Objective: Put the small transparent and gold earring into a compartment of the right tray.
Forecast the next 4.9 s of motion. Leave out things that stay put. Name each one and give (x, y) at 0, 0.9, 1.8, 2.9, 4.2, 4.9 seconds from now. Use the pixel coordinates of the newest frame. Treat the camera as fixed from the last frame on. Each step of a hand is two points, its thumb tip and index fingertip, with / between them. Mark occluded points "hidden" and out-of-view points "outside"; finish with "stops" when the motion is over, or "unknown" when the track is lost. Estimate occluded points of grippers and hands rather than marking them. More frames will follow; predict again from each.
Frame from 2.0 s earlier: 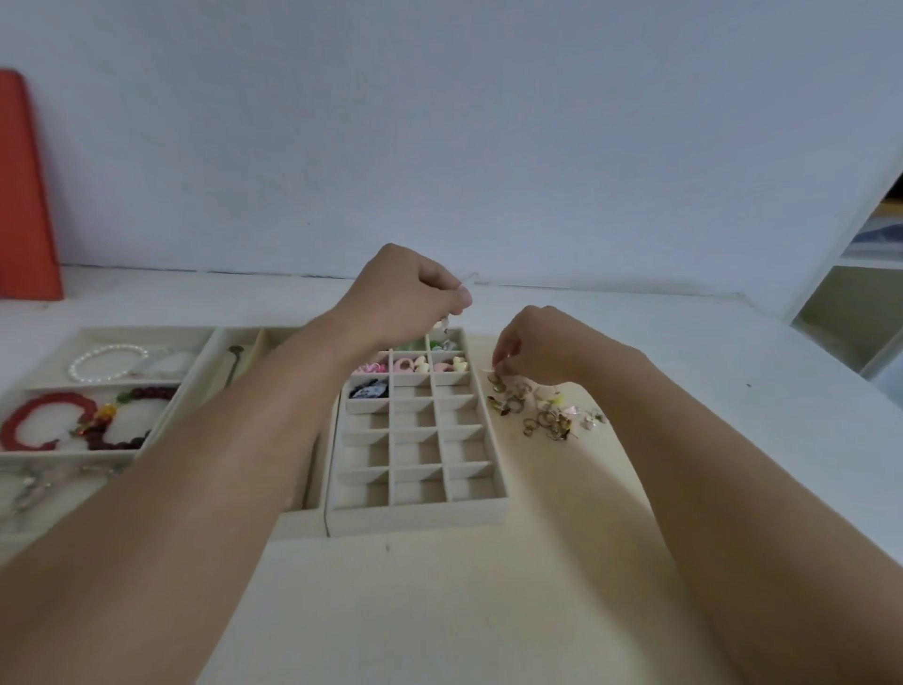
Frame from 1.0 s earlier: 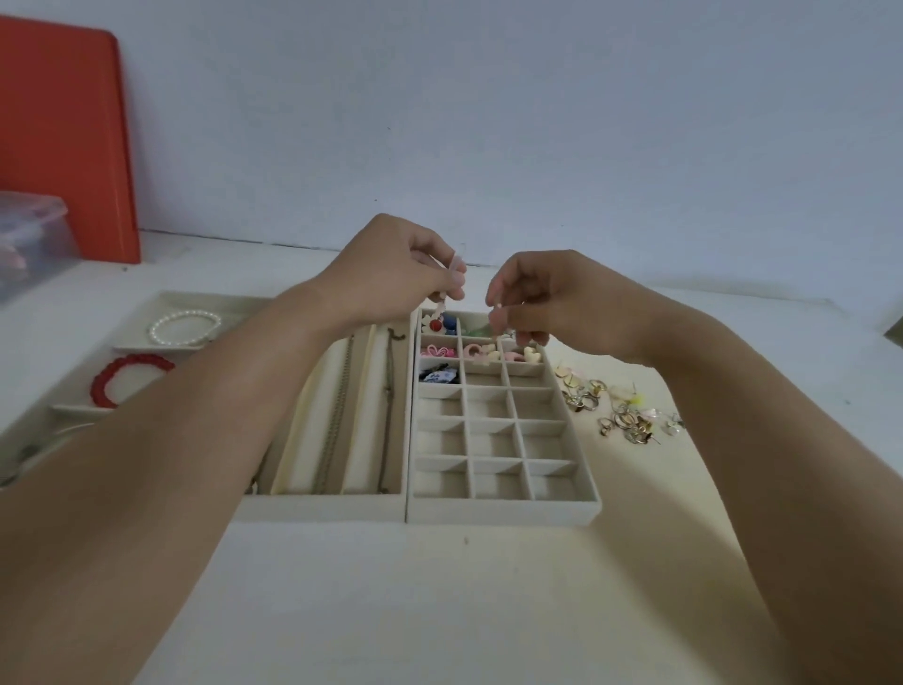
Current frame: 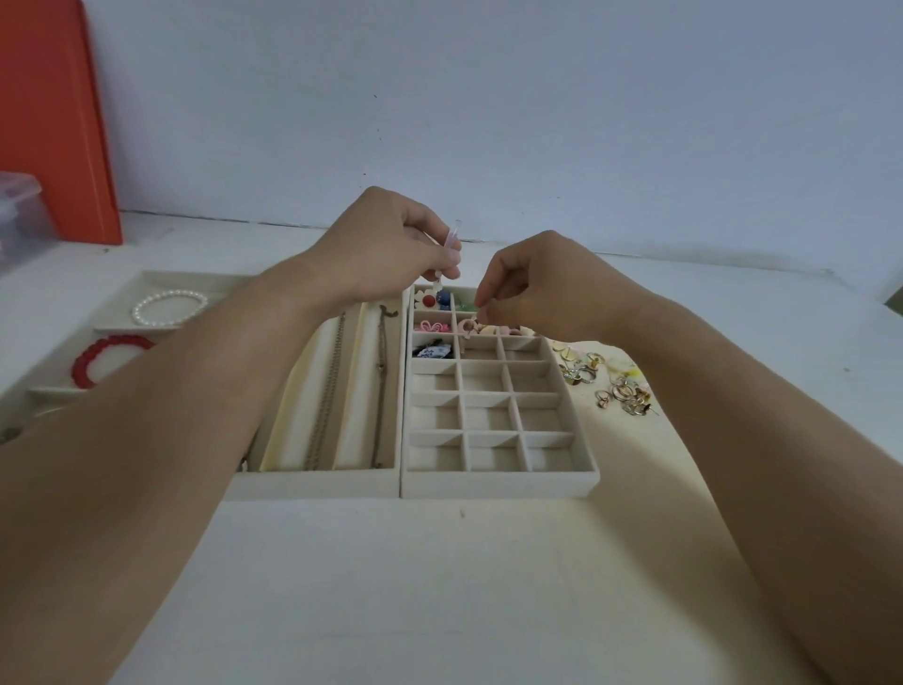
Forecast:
transparent and gold dangling earring: (439, 280) (442, 280) (442, 282) (446, 286) (471, 347) (472, 350)
left hand: (456, 258)/(455, 252) (456, 255)/(457, 253) (460, 258)/(459, 256) (466, 263)/(452, 258) (473, 281)/(471, 270) (469, 300)/(468, 290)
right hand: (483, 315)/(480, 310) (490, 341)/(490, 339) (483, 340)/(495, 343) (492, 298)/(490, 292) (476, 353)/(479, 344) (484, 348)/(484, 351)

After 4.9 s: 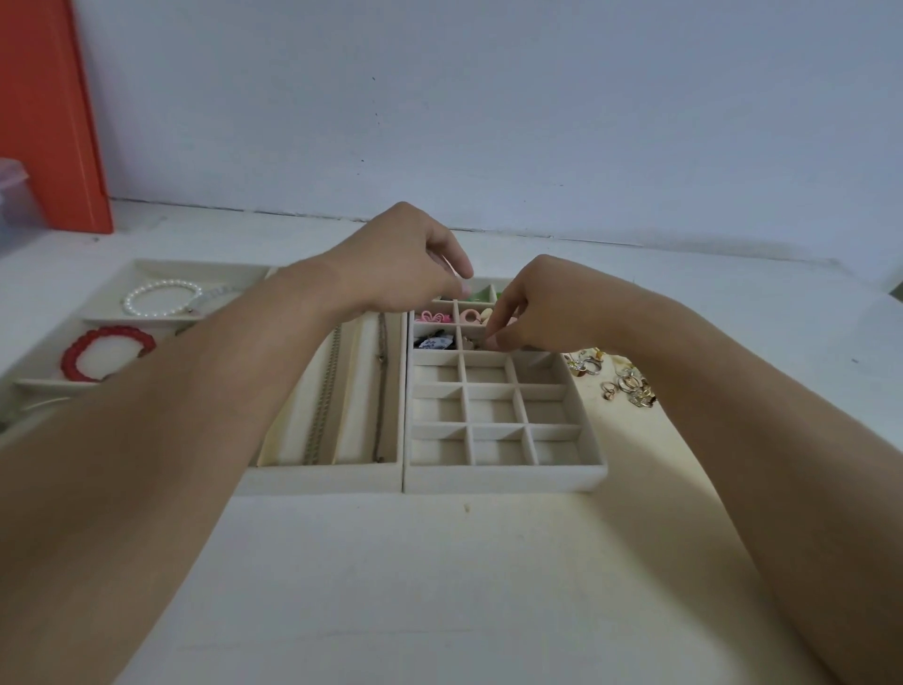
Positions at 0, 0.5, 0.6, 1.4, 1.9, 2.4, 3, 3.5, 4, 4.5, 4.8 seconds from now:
silver hoop earring: hidden hidden hidden hidden hidden hidden hidden hidden (633, 382) (635, 384) (634, 357)
left hand: (472, 289)/(470, 279) (472, 281)/(470, 274) (471, 279)/(470, 273) (471, 279)/(470, 273) (489, 304)/(491, 296) (581, 322)/(587, 313) (636, 323)/(633, 320) (596, 297)/(583, 301) (603, 291)/(593, 310) (609, 302)/(599, 321) (611, 300)/(602, 320)
right hand: (487, 338)/(487, 342) (464, 324)/(487, 337) (464, 329)/(485, 336) (470, 336)/(486, 333) (577, 269)/(583, 273) (601, 367)/(594, 362) (637, 313)/(640, 324) (597, 363)/(595, 353) (614, 348)/(598, 352) (625, 383)/(625, 375) (634, 345)/(634, 349)

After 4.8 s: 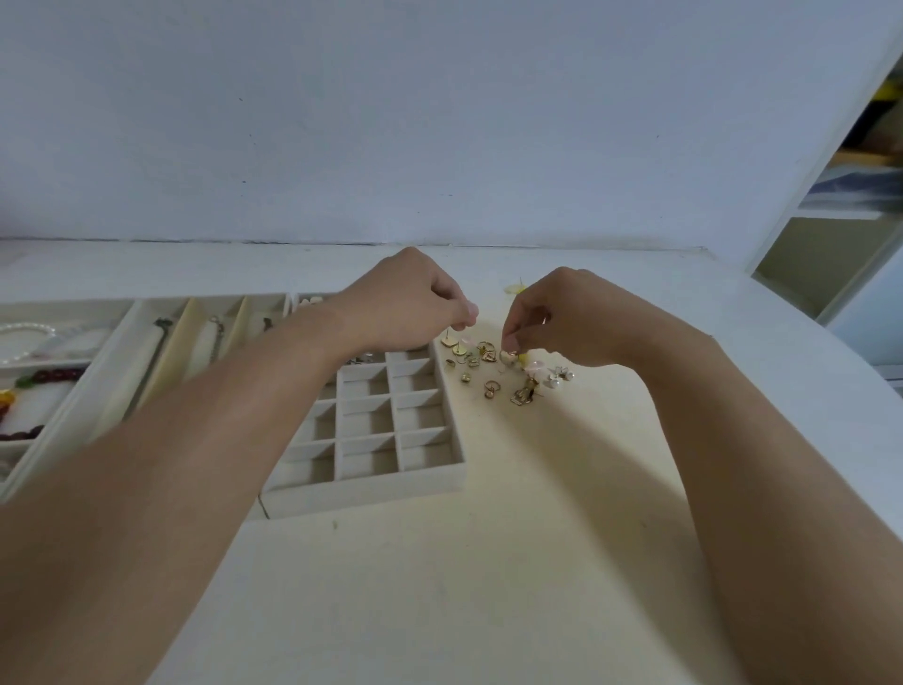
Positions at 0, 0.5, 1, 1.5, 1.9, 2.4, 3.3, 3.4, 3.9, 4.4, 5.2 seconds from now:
silver hoop earring: (508, 354) (496, 367) (495, 365) (496, 360) (489, 297) (479, 301) (470, 300) (471, 300) (471, 285) (404, 283) (362, 312)
small metal hoop earring: (491, 390) (491, 390) (491, 390) (491, 390) (491, 390) (491, 390) (489, 390) (491, 389) (478, 293) (454, 308) (400, 349)
left hand: (477, 303)/(472, 323) (483, 309)/(477, 327) (481, 308)/(474, 328) (479, 309)/(471, 329) (494, 296)/(492, 319) (482, 300)/(474, 313) (472, 298)/(466, 308) (474, 298)/(467, 309) (478, 285)/(473, 299) (399, 261)/(406, 284) (360, 299)/(355, 304)
right hand: (508, 344)/(507, 347) (511, 354)/(502, 346) (492, 376)/(490, 359) (489, 363)/(492, 358) (487, 303)/(495, 293) (539, 370)/(535, 360) (496, 388)/(492, 393) (497, 382)/(494, 389) (480, 296)/(478, 282) (460, 302)/(462, 297) (405, 339)/(400, 344)

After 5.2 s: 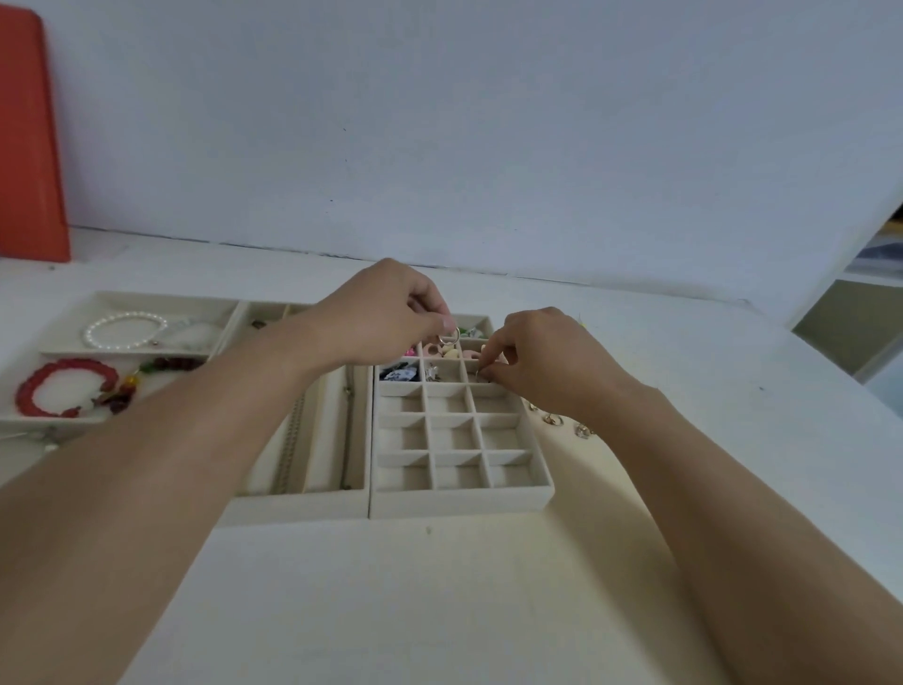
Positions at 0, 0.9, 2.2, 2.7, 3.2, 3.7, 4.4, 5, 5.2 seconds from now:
silver hoop earring: (453, 335) (460, 328) (468, 347) (485, 371) (480, 375) stops
left hand: (454, 322)/(448, 327) (461, 311)/(460, 322) (476, 331)/(473, 342) (458, 308)/(457, 324) (464, 308)/(462, 317) (462, 312)/(461, 318) (459, 315)/(457, 319) (463, 320)/(458, 324) (464, 325)/(461, 329)
right hand: (482, 363)/(476, 366) (483, 336)/(483, 340) (473, 349)/(474, 345) (488, 367)/(481, 368) (489, 364)/(482, 371) (492, 366)/(486, 385) (548, 358)/(542, 362) (548, 379)/(562, 382) (553, 379)/(558, 387)

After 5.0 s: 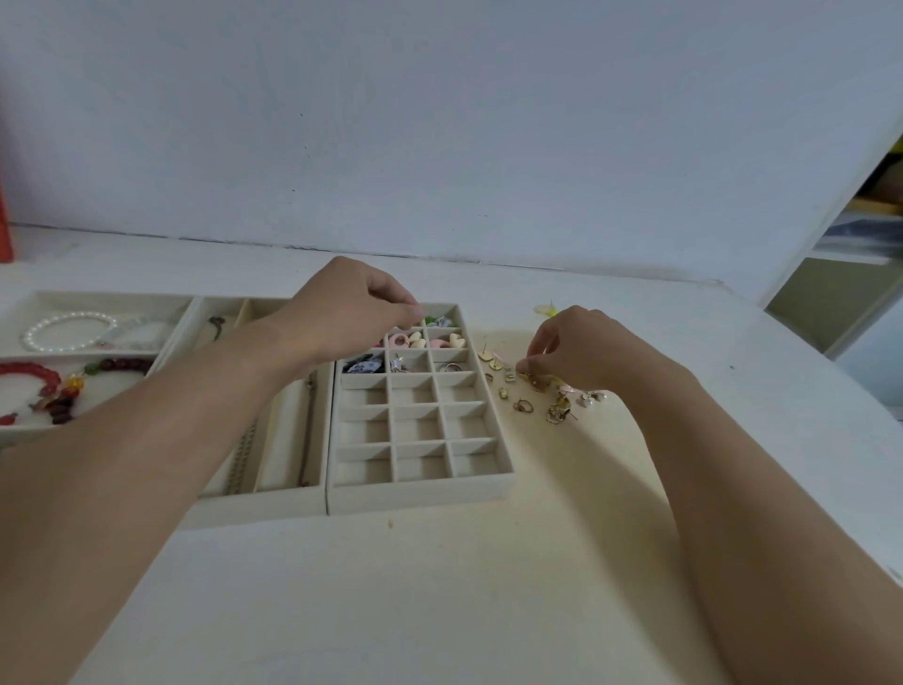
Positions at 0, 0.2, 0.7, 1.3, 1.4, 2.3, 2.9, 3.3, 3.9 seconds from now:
gold hoop earring: (523, 373) (527, 372) (500, 335) (453, 337) (453, 338) (450, 364) stops
left hand: (425, 309)/(421, 313) (426, 314)/(424, 318) (455, 329)/(453, 335) (444, 315)/(443, 342) (440, 320)/(439, 348) (418, 306)/(438, 311) (413, 298)/(432, 307) (413, 302)/(434, 310) (417, 306)/(434, 313)
right hand: (518, 366)/(533, 369) (523, 366)/(529, 373) (502, 319)/(510, 330) (468, 341)/(467, 338) (464, 340)/(463, 340) (461, 356)/(462, 368) (465, 339)/(463, 354) (454, 345)/(456, 364) (460, 352)/(458, 375)

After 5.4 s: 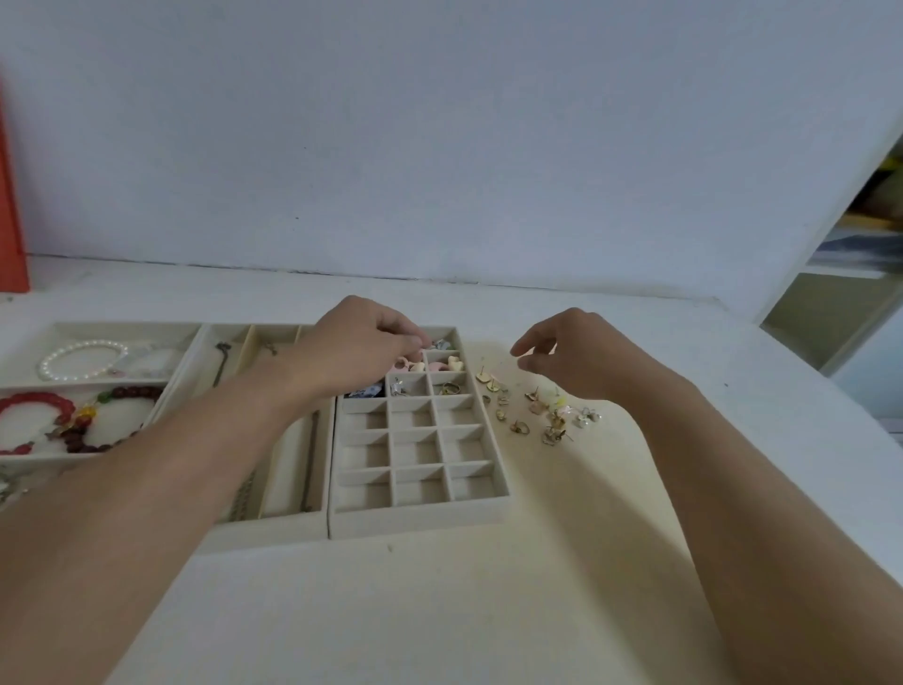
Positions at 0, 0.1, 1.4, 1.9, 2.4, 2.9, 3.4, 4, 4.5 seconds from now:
black and gold stud earring: (494, 386) (494, 386) (478, 347) (479, 357) (462, 357) hidden hidden (359, 416) (349, 422)
black and gold stud earring: (538, 407) (538, 407) (538, 407) (538, 407) (537, 409) (534, 409) (511, 364) (370, 373) (368, 377)
left hand: (415, 341)/(429, 352) (419, 347)/(432, 353) (487, 361)/(481, 337) (480, 372)/(479, 360) (458, 350)/(463, 358) (404, 370)/(408, 369) (359, 385)/(360, 380) (368, 415)/(372, 409) (364, 382)/(364, 375)
right hand: (521, 356)/(513, 353) (508, 365)/(505, 358) (477, 339)/(469, 355) (505, 355)/(510, 360) (531, 410)/(539, 405) (536, 405)/(540, 400) (517, 362)/(520, 376) (374, 368)/(372, 368) (369, 376)/(363, 377)

